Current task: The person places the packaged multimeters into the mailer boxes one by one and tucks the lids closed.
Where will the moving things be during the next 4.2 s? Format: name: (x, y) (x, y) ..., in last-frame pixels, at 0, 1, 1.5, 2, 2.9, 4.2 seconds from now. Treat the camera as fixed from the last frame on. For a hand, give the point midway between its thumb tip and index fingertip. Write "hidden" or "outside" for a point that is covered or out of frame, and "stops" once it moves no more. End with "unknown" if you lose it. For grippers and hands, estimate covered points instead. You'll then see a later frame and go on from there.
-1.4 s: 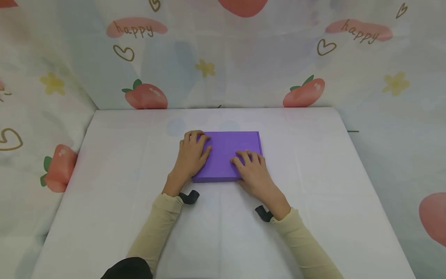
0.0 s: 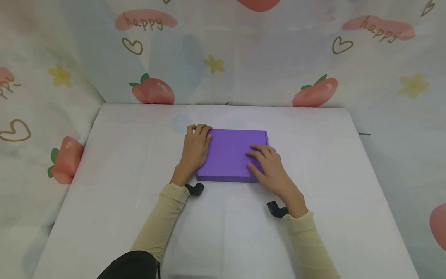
left hand: (219, 132) (217, 130) (213, 130) (213, 130) (210, 135) (208, 166)
right hand: (255, 159) (272, 134) (273, 135) (273, 134) (276, 142) (276, 169)

